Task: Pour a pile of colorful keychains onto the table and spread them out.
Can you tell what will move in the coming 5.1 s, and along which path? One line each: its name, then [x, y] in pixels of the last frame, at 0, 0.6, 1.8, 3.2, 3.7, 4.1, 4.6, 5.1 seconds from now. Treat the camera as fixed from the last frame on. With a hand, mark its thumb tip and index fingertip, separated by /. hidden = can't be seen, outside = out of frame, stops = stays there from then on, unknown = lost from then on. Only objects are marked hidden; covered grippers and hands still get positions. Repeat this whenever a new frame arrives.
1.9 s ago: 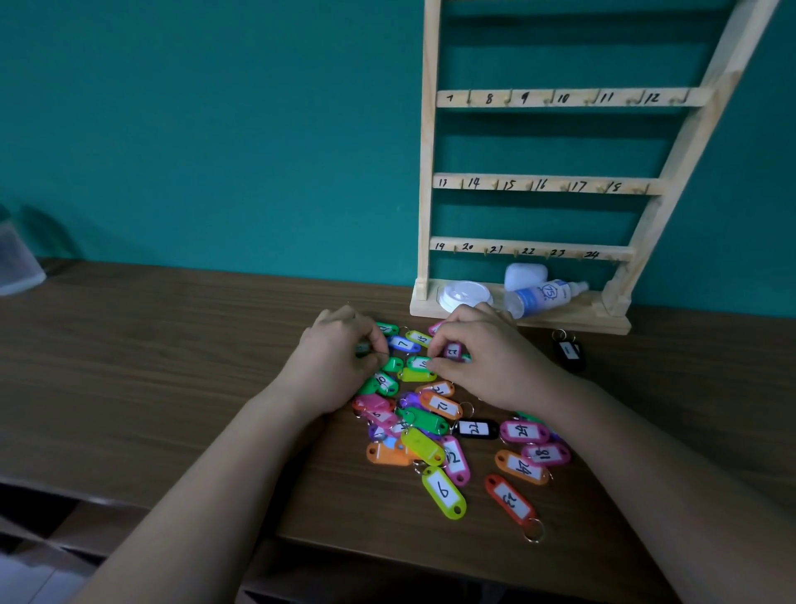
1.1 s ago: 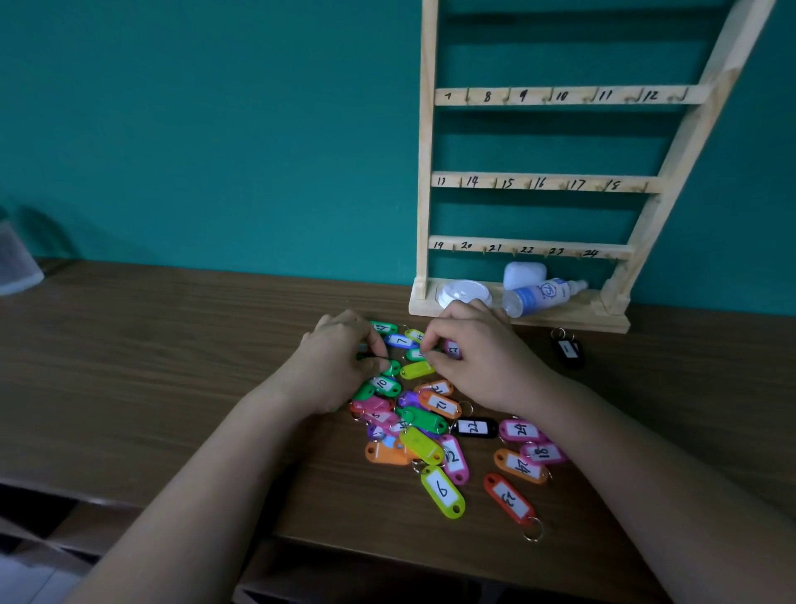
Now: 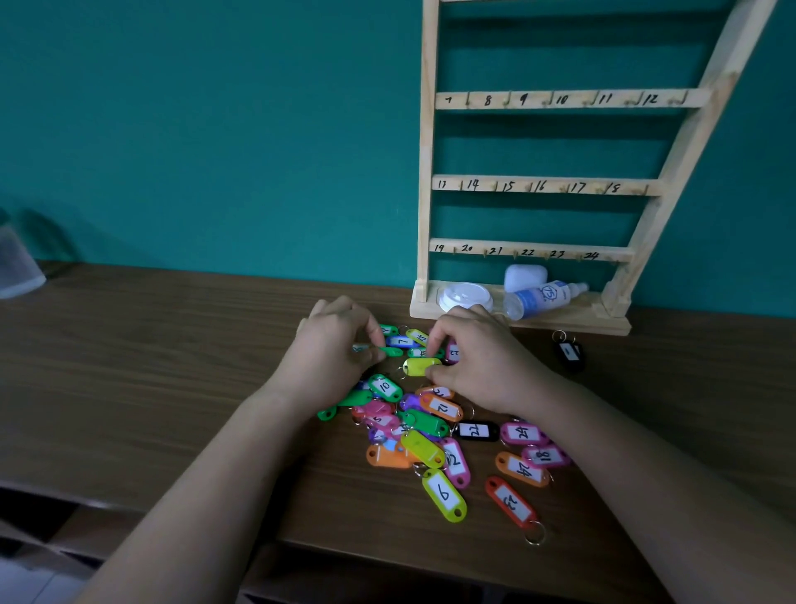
left hand: [384, 353]/[380, 346] [359, 355]/[364, 345] [343, 363]/[342, 358] [313, 420]/[313, 397] [339, 405]/[331, 383] [346, 410]/[337, 381] [338, 404]/[340, 380] [342, 406]/[346, 382]
right hand: [423, 367]/[428, 352] [431, 371]/[431, 366] [423, 374]/[428, 360] [422, 365]/[426, 354] [424, 367]/[430, 353] [427, 369]/[431, 356] [420, 372]/[420, 373] [391, 378]/[393, 376]

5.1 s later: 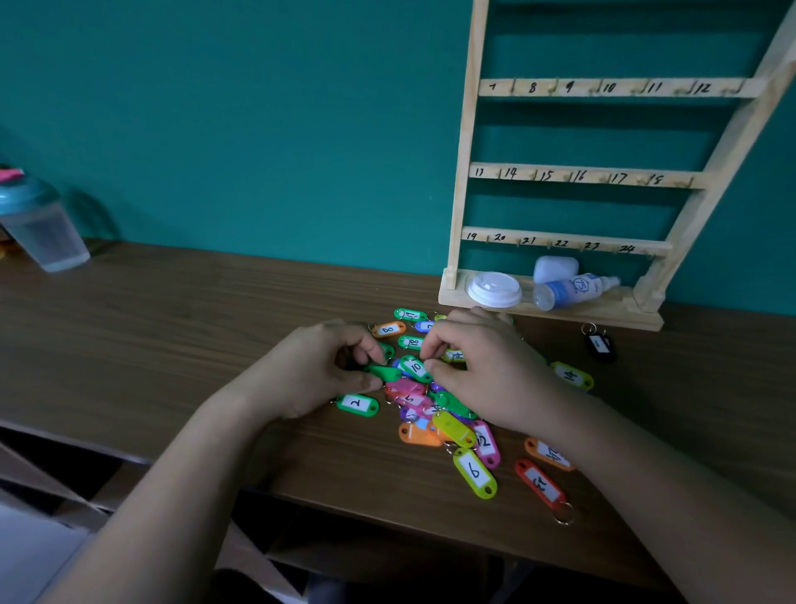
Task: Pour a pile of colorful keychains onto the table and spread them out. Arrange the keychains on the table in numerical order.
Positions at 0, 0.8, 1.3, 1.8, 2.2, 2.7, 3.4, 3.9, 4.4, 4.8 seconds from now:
green keychain numbered 2: [357, 405] [365, 407] [414, 352] [580, 347] [627, 343] stops
green keychain numbered 3: [383, 372] [370, 371] [362, 370] [363, 370] [365, 369] [446, 348] [583, 337] [657, 346] [655, 351] [653, 354]
left hand: [375, 386]/[379, 363] [373, 378]/[373, 368] [354, 357]/[353, 358] [359, 373]/[355, 361] [361, 373]/[353, 365] [447, 345]/[433, 349] [519, 357]/[522, 362] [485, 350]/[487, 353] [429, 340]/[432, 343] [394, 359]/[400, 350]
right hand: [425, 361]/[426, 359] [364, 398]/[371, 384] [422, 358]/[430, 353] [590, 349]/[589, 338] [634, 343]/[638, 336] [634, 335]/[631, 327] [594, 343]/[594, 331] [670, 343]/[670, 336] [620, 340]/[616, 331] [499, 370]/[496, 363]

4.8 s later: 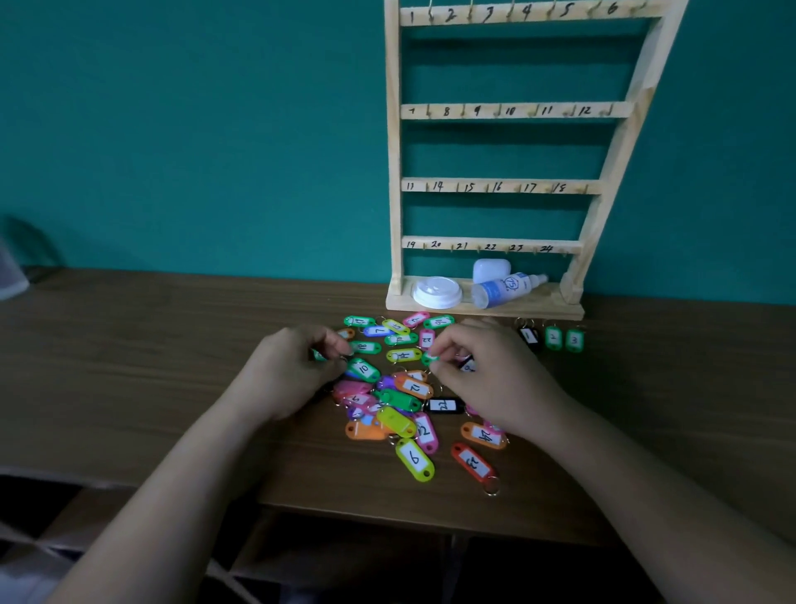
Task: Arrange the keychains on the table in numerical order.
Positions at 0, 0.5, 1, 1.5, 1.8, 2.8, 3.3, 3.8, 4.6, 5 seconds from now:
pink keychain numbered 3: hidden [352, 388] [352, 388] [352, 388] [352, 388] [343, 375] [298, 374] [288, 379] [292, 380] [311, 368]
green keychain numbered 10: [363, 370] [364, 370] [368, 370] [367, 350] [369, 356] hidden hidden hidden [358, 353] [358, 353]
green keychain numbered 17: [398, 400] [397, 399] [395, 399] [395, 395] [403, 396] [366, 352] [326, 356] [320, 360] [320, 360] hidden
left hand: [341, 363]/[346, 354] [358, 365]/[347, 354] [363, 369]/[354, 360] [363, 344]/[347, 348] [359, 356]/[350, 349] [341, 375]/[337, 371] [294, 362]/[291, 365] [273, 351]/[274, 354] [301, 375]/[285, 371] [321, 367]/[317, 364]
right hand: [434, 365]/[431, 358] [387, 387]/[391, 379] [396, 399]/[400, 384] [398, 395]/[402, 384] [401, 399]/[407, 383] [384, 352]/[376, 347] [348, 350]/[332, 352] [338, 343]/[323, 344] [357, 383]/[366, 386] [376, 358]/[374, 363]

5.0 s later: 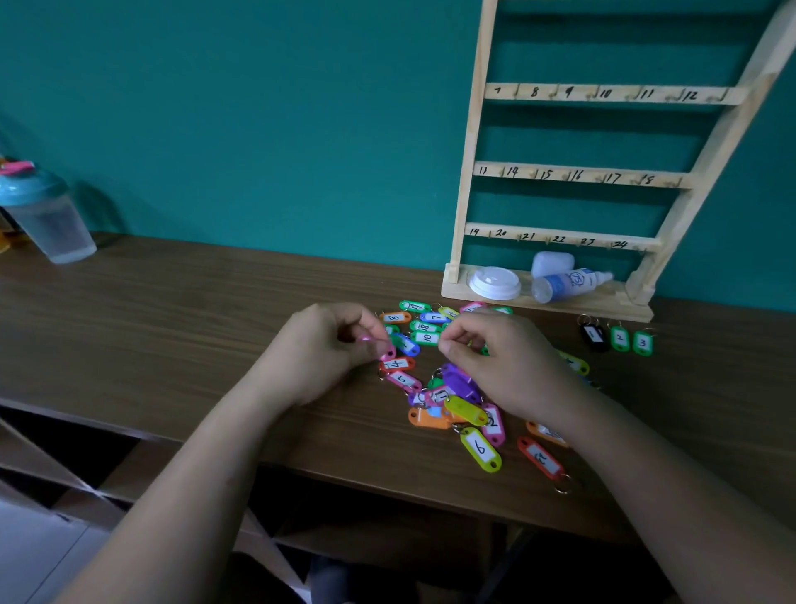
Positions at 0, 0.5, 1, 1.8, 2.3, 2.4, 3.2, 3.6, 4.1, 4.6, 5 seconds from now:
pink keychain numbered 3: [379, 349] [459, 343] [595, 324] [647, 339] stops
left hand: [388, 349]/[384, 346] [467, 337]/[446, 338] [454, 355]/[447, 352] [455, 362]/[446, 360] [447, 366]/[443, 367] [437, 364]/[438, 366] [424, 354]/[428, 350] [474, 376]/[476, 362] [463, 373]/[456, 360] [456, 356]/[444, 359] [426, 356]/[424, 343]
right hand: [443, 345]/[440, 349] [464, 343]/[459, 337] [599, 318]/[602, 311] [646, 324]/[647, 324] [509, 364]/[512, 360] [491, 375]/[495, 368] [492, 365]/[495, 367] [495, 361]/[499, 363] [499, 363]/[504, 362] [498, 360]/[500, 361] [475, 362]/[473, 363]

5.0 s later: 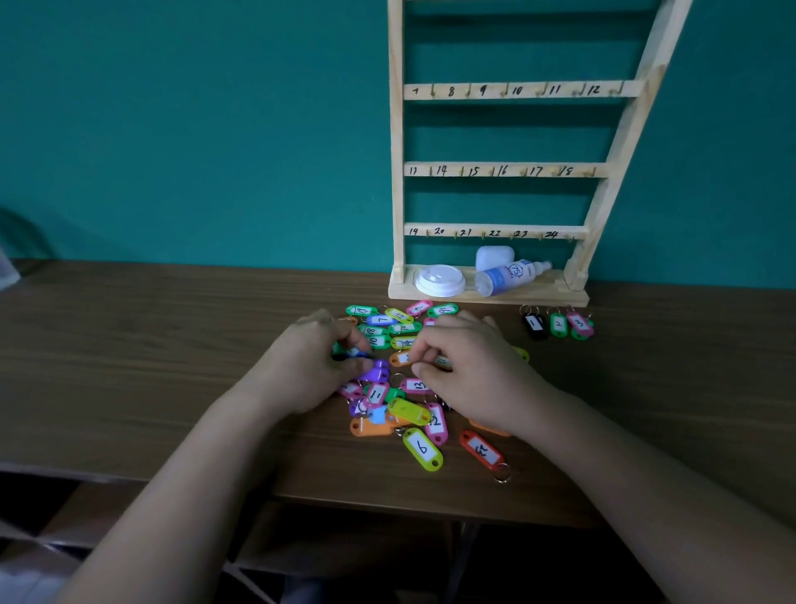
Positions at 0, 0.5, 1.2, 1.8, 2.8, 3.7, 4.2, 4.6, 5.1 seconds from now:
purple keychain numbered 23: [374, 374] [369, 370] [392, 358] [403, 371] stops
purple keychain numbered 8: [377, 366] [359, 363] [371, 363] stops
yellow keychain numbered 5: [409, 412] [409, 412] [409, 412] [409, 412] [405, 410] [408, 387] stops
left hand: [369, 360]/[367, 347] [352, 366]/[363, 355] [359, 362]/[367, 349] [358, 350]/[362, 358] [343, 402]/[353, 372] [339, 388]/[338, 377] [318, 352]/[325, 344] [359, 388]/[370, 365] [370, 387]/[366, 380]
right hand: [415, 361]/[413, 362] [367, 373]/[369, 360] [408, 357]/[400, 353] [419, 371]/[407, 369] [409, 424]/[411, 404] [423, 382]/[418, 380] [410, 398]/[412, 394] [408, 423]/[412, 404] [408, 408]/[419, 403]

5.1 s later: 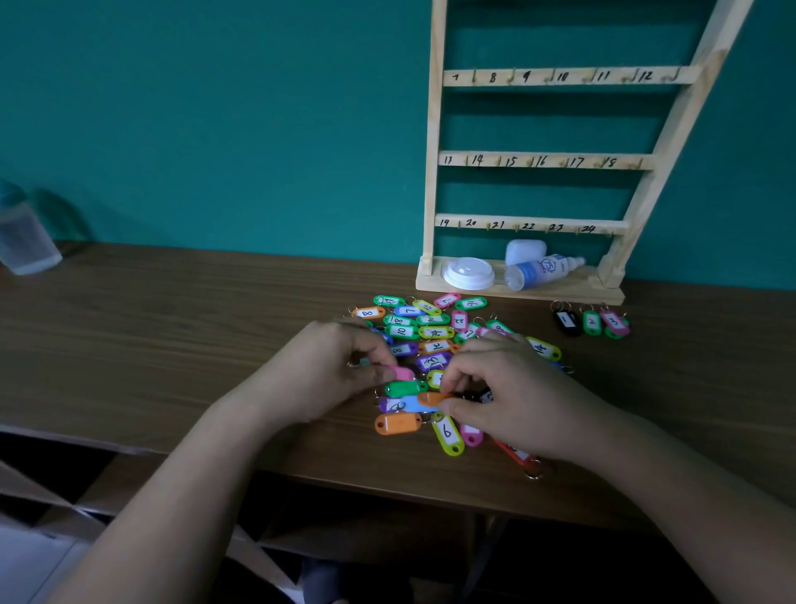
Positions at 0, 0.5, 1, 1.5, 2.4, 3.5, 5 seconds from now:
orange keychain numbered 11: [437, 399] [439, 385] [447, 390] [450, 387] stops
light blue keychain numbered 6: [417, 403] [417, 403] [417, 403] [417, 403] [421, 408] [425, 420] [425, 420]
green plastic keychain: [405, 389] [405, 389] [408, 387] [409, 386] [406, 392] [383, 390] [403, 399]
left hand: [400, 377]/[396, 370] [383, 355]/[390, 355] [398, 376]/[402, 369] [399, 390]/[401, 374] [393, 394]/[385, 379] [379, 413]/[381, 385] [391, 387]/[386, 388]
right hand: [437, 400]/[448, 395] [449, 380]/[456, 387] [447, 399]/[458, 390] [460, 374]/[449, 368] [423, 412]/[435, 398] [466, 393]/[472, 381] [503, 397]/[499, 379]

